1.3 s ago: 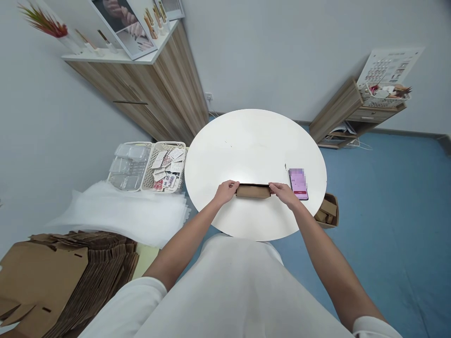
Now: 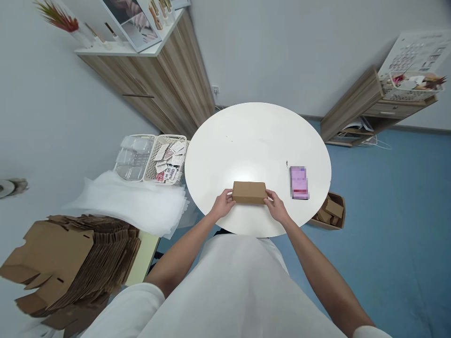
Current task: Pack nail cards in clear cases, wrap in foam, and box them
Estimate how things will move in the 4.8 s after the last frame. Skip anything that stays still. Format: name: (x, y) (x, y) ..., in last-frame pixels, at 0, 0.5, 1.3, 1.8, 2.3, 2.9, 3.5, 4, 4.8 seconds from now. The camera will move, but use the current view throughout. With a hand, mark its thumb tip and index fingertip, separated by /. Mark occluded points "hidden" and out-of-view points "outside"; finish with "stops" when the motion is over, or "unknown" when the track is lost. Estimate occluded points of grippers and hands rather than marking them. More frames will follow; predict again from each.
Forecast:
small brown cardboard box: (249, 192) (247, 201) (265, 203) (313, 219) (343, 208) (337, 208) stops
left hand: (235, 202)/(234, 191) (239, 202)/(232, 195) (251, 208)/(248, 191) (336, 230)/(333, 207) unknown
right hand: (265, 200)/(265, 191) (267, 204)/(270, 196) (275, 217)/(282, 208) (370, 244)/(366, 240) (411, 245)/(411, 242) (330, 216)/(327, 208) (219, 201)/(221, 196) (190, 184)/(188, 183) (175, 176)/(173, 173)

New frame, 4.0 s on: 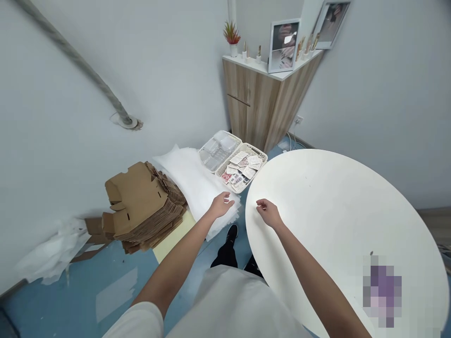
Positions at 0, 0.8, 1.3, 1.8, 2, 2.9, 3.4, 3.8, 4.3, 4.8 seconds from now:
white card with purple nails: hidden (232, 176) (233, 174) (266, 200) (286, 230) (314, 265) (312, 265) (310, 275) (310, 269) (319, 272)
left hand: (235, 202)/(231, 194) (234, 176)/(233, 176) (232, 175)/(234, 174) (259, 200)/(262, 194) (278, 223)/(280, 217) (299, 254)/(293, 255) (293, 255)/(291, 252) (300, 259)/(298, 261) (296, 254)/(294, 255) (300, 270)/(308, 247)
right hand: (259, 207)/(256, 204) (239, 185)/(239, 180) (237, 183)/(240, 177) (267, 210)/(275, 202) (286, 240)/(295, 230) (311, 280)/(317, 264) (312, 272)/(311, 269) (315, 273)/(306, 261) (308, 285)/(324, 264) (313, 283)/(322, 262)

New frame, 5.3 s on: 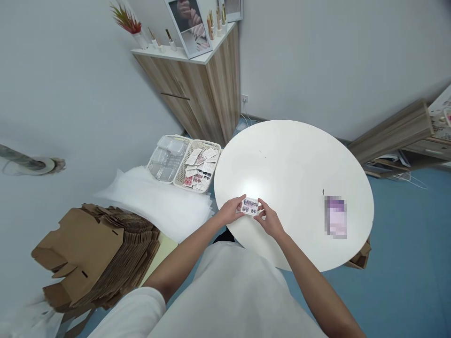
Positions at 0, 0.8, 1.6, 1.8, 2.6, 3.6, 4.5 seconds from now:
white card with purple nails: (250, 207) (228, 184) (226, 180) stops
left hand: (245, 215)/(248, 196) (225, 192)/(223, 179) (224, 190)/(222, 178) (225, 189)/(221, 177) (209, 220)/(207, 211) (161, 199)/(160, 191) (158, 176)/(158, 172)
right hand: (257, 217)/(258, 199) (231, 191)/(235, 179) (228, 186)/(235, 179) (227, 186)/(234, 179) (239, 210)/(240, 203) (174, 191)/(174, 184) (169, 175)/(167, 170)

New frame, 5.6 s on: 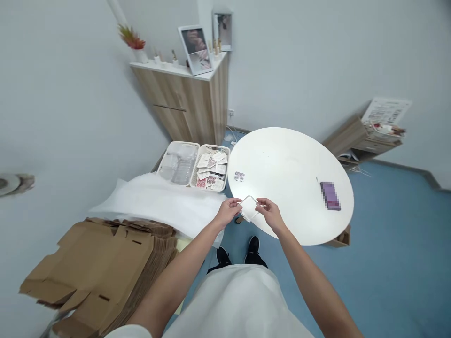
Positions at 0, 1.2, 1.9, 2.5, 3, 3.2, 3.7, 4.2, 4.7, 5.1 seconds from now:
clear hinged plastic case: (249, 207) (305, 200) (306, 200) (304, 203) (306, 203) (308, 204) (310, 205) (312, 205) stops
left hand: (243, 207)/(242, 202) (300, 200)/(293, 194) (300, 215)/(295, 190) (301, 216)/(296, 192) (303, 216)/(298, 194) (306, 217)/(300, 195) (308, 219)/(301, 197) (309, 218)/(302, 197) (311, 217)/(304, 196) (314, 217)/(304, 195)
right hand: (257, 206)/(256, 200) (310, 208)/(311, 207) (310, 214)/(309, 204) (309, 216)/(307, 204) (310, 217)/(309, 204) (312, 217)/(311, 205) (314, 219)/(313, 206) (315, 218)/(314, 206) (316, 218)/(315, 205) (316, 216)/(312, 202)

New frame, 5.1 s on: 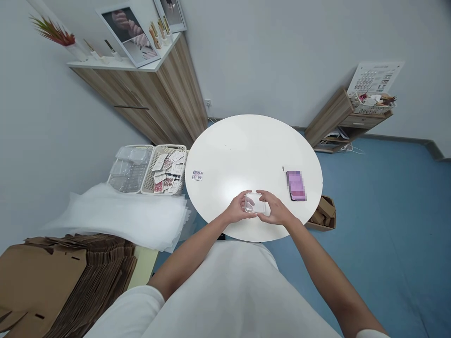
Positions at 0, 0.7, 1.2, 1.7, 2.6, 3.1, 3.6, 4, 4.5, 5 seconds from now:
left hand: (256, 217)/(252, 192) (258, 217)/(255, 194) (251, 209)/(251, 200) (247, 212)/(245, 204) (246, 208)/(244, 202) (246, 214)/(242, 202) (238, 215)/(238, 206) (193, 187)/(195, 181) (193, 181)/(196, 172) (193, 182)/(197, 171)
right hand: (260, 215)/(257, 200) (258, 212)/(258, 201) (260, 211)/(258, 199) (262, 189)/(257, 189) (259, 211)/(259, 203) (259, 212)/(260, 204) (260, 212)/(262, 206) (217, 195)/(218, 187) (202, 183)/(204, 172) (203, 183)/(203, 172)

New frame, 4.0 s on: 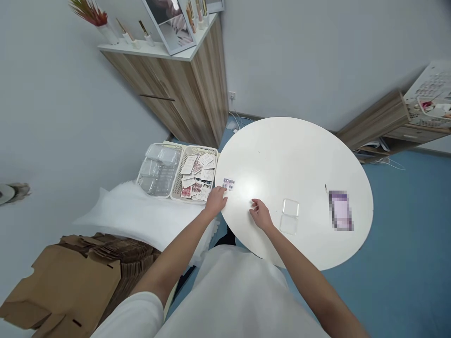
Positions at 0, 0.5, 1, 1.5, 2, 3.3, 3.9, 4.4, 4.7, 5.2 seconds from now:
white card with purple nails: (228, 185) (229, 184) (229, 185) (251, 197) (287, 233) (289, 223) (296, 232) (307, 237) (310, 236) (310, 234)
clear hinged plastic case: (290, 216) (290, 216) (290, 216) (290, 216) (290, 216) (290, 216) (296, 225) (307, 228) (308, 225) (308, 233)
left hand: (225, 198)/(228, 191) (224, 189)/(227, 179) (224, 190)/(228, 178) (244, 204)/(248, 188) (280, 242)/(282, 223) (281, 230)/(277, 218) (288, 231)/(285, 226) (302, 237)/(295, 230) (302, 235)/(295, 227) (298, 234)/(294, 227)
right hand: (252, 211)/(252, 201) (233, 192)/(235, 180) (234, 192)/(235, 180) (253, 206)/(258, 189) (292, 243)/(292, 225) (298, 234)/(298, 220) (306, 237)/(303, 226) (321, 222)/(312, 218) (322, 222)/(316, 213) (326, 235)/(317, 223)

